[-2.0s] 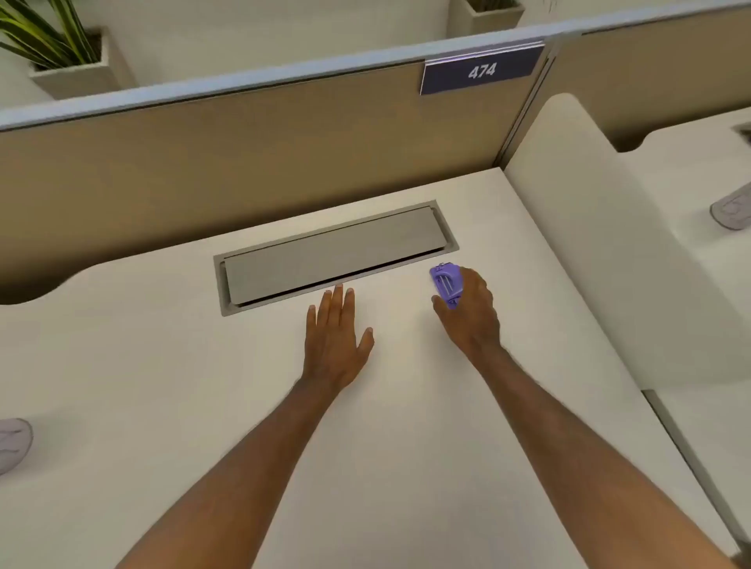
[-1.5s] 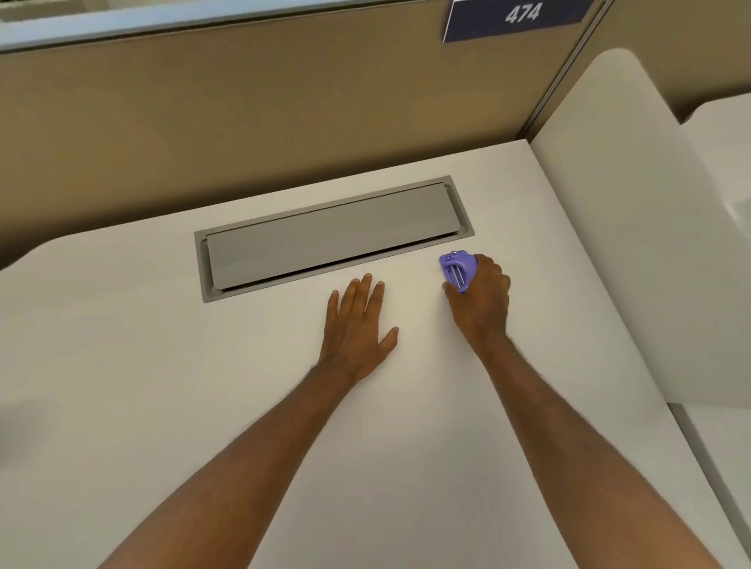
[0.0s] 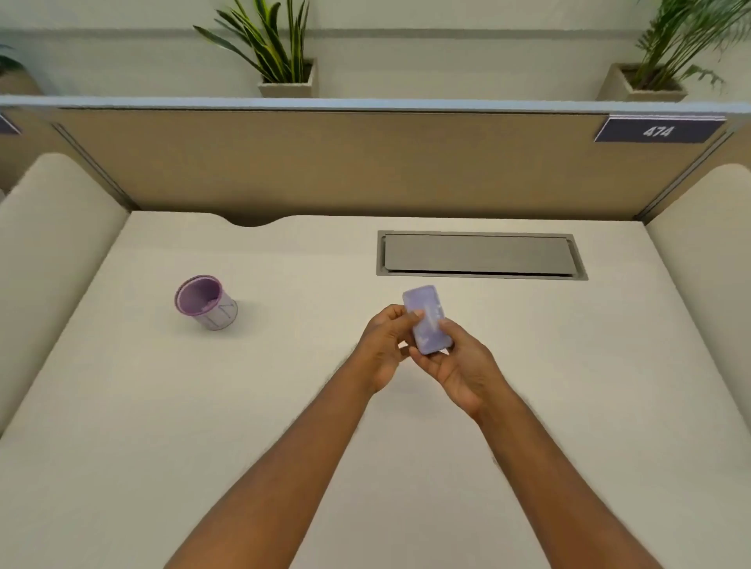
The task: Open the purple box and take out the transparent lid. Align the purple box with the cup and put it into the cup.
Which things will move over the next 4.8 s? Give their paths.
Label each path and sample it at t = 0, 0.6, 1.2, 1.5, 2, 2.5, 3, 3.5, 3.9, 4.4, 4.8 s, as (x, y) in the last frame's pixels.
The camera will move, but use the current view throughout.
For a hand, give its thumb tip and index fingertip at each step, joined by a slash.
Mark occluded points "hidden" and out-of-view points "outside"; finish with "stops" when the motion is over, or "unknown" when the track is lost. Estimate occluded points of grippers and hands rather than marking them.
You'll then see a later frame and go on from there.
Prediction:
purple box (hole punch): (427, 319) (329, 352) (281, 381) (264, 381) (256, 376) (261, 368) (245, 374) (253, 365) (244, 369) (235, 361) (231, 353)
transparent plastic lid: (427, 319) (329, 352) (275, 380) (259, 379) (248, 372) (239, 361) (220, 359) (256, 330) (285, 331) (307, 358) (288, 354)
left hand: (422, 315)/(419, 320) (305, 331)/(341, 330) (247, 353)/(299, 358) (236, 352)/(280, 363) (224, 350)/(269, 354) (226, 349)/(270, 345) (219, 335)/(267, 347) (218, 337)/(264, 343) (212, 343)/(258, 347) (205, 337)/(248, 340) (201, 331)/(243, 333)
right hand: (438, 324)/(428, 321) (344, 360)/(338, 356) (277, 426)/(271, 392) (276, 420)/(251, 395) (267, 408)/(244, 385) (265, 384)/(256, 369) (226, 372)/(247, 361) (278, 334)/(276, 327) (305, 335)/(305, 333) (322, 370)/(327, 359) (295, 355)/(303, 340)

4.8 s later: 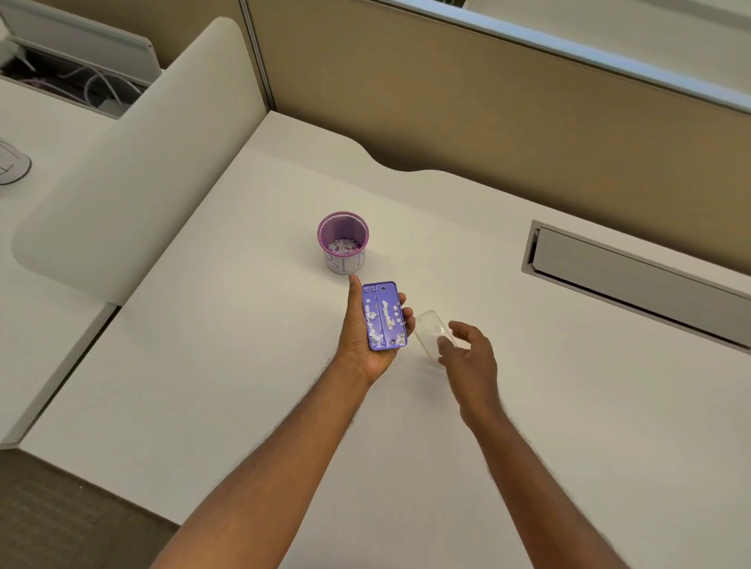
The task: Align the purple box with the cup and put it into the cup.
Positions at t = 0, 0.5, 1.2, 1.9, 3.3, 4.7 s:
purple box (hole punch): (384, 316) (367, 275) (334, 204) (330, 199) (336, 198) (345, 215)
left hand: (360, 280)/(401, 297) (335, 245)/(379, 255) (303, 180)/(329, 198) (311, 176)/(325, 190) (318, 180)/(323, 183) (359, 224)/(348, 208)
right hand: (445, 339)/(452, 324) (353, 296)/(383, 264) (324, 227)/(349, 193) (328, 226)/(335, 190) (347, 256)/(340, 226) (338, 240)/(367, 208)

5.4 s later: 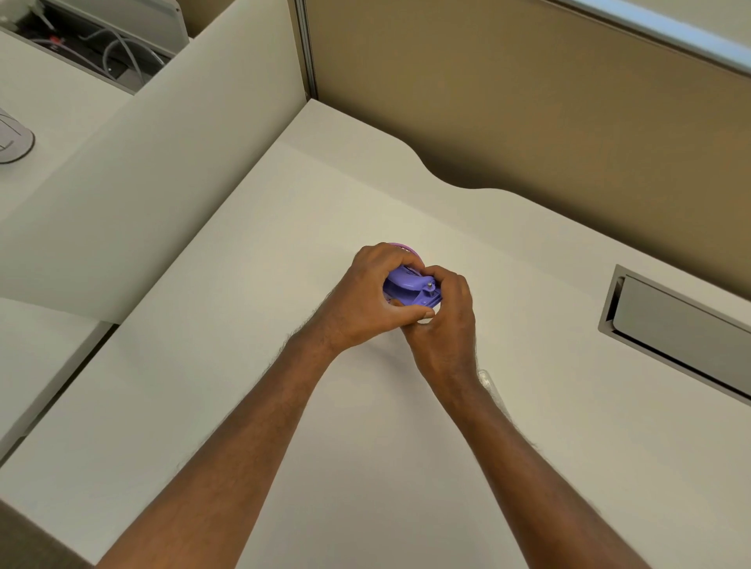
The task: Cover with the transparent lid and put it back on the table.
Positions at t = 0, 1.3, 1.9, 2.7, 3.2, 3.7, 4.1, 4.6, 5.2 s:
purple box (hole punch): (412, 286) (420, 291) (445, 328) (496, 381) (522, 411) (587, 438) (705, 498) outside outside
transparent plastic lid: (492, 389) (478, 397) (516, 377) (510, 401) (539, 434) (617, 471) outside hidden hidden
left hand: (429, 313)/(420, 269) (386, 254)/(411, 262) (417, 287)/(447, 295) (487, 337)/(510, 335) (526, 365)/(536, 348) (565, 387)/(555, 369) (689, 457)/(677, 446) outside outside
right hand: (399, 308)/(421, 271) (465, 410)/(480, 377) (535, 349)/(534, 317) (525, 353)/(520, 330) (562, 358)/(557, 355) (613, 483)/(637, 451) (707, 567)/outside outside outside

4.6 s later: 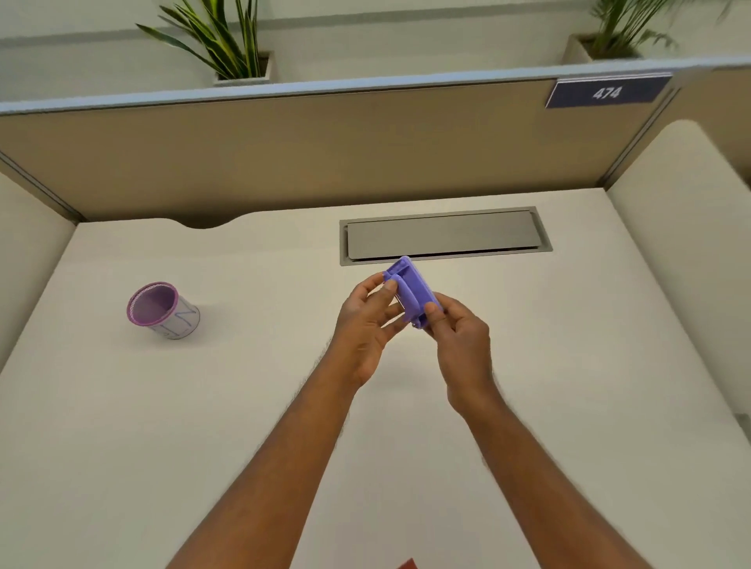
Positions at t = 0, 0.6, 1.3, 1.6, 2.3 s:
purple box (hole punch): (412, 292) (497, 290) (548, 274) stops
left hand: (394, 284)/(390, 277) (490, 282)/(478, 273) (494, 309)/(484, 285) (493, 309)/(484, 285) (488, 305)/(479, 278)
right hand: (433, 305)/(426, 292) (503, 292)/(507, 286) (550, 275)/(558, 275) (553, 277)/(552, 291) (553, 271)/(565, 268)

